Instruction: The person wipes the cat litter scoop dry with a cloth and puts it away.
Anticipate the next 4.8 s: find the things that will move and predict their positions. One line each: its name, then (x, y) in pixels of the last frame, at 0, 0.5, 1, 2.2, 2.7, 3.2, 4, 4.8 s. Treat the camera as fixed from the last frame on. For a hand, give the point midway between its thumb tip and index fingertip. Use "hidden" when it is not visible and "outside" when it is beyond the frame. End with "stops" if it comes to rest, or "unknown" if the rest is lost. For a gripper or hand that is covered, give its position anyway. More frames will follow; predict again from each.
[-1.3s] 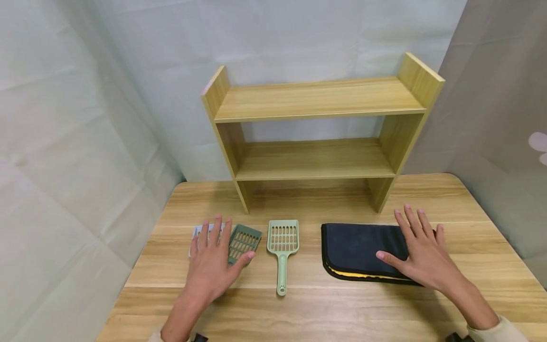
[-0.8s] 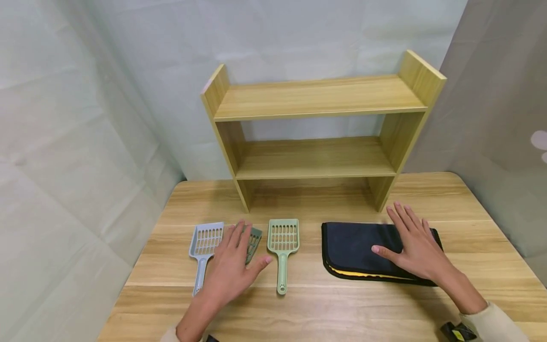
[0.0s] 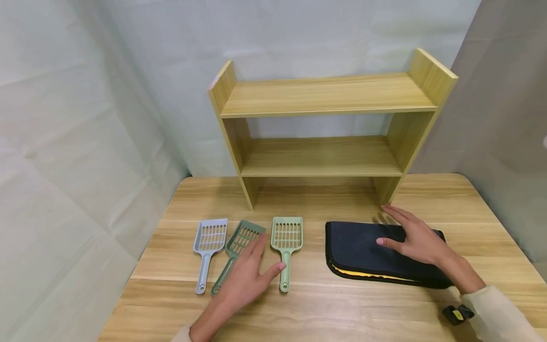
light green litter scoop: (286, 243) (286, 243) (286, 243) (286, 242) (285, 241) (283, 238) (280, 231) (282, 229)
dark gray and yellow cloth: (383, 253) (383, 253) (383, 253) (383, 252) (383, 252) (383, 251) (377, 239) (366, 240)
left hand: (265, 247) (270, 256) (271, 262) (277, 270) (276, 264) (262, 260) (258, 244) (260, 239)
right hand: (372, 225) (374, 226) (371, 228) (374, 233) (374, 232) (381, 231) (387, 220) (376, 211)

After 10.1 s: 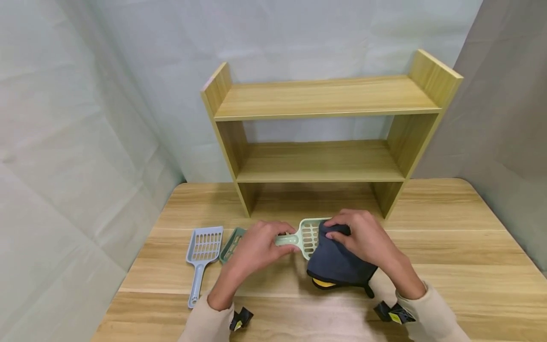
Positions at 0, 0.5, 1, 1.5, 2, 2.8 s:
light green litter scoop: (306, 238) (305, 242) (303, 235) (304, 238) (302, 236) (284, 215)
dark gray and yellow cloth: (340, 258) (336, 268) (339, 259) (331, 266) (337, 263) (355, 234)
left hand: (289, 244) (293, 247) (284, 241) (291, 245) (283, 240) (262, 223)
right hand: (316, 232) (307, 242) (316, 235) (306, 243) (315, 241) (342, 210)

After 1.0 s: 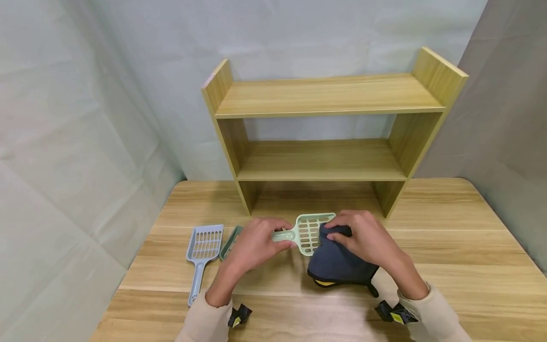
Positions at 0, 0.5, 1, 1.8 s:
light green litter scoop: (304, 235) (304, 237) (303, 235) (285, 214)
dark gray and yellow cloth: (340, 258) (332, 266) (338, 262) (356, 233)
left hand: (285, 240) (291, 244) (284, 239) (263, 222)
right hand: (317, 234) (307, 243) (316, 240) (343, 209)

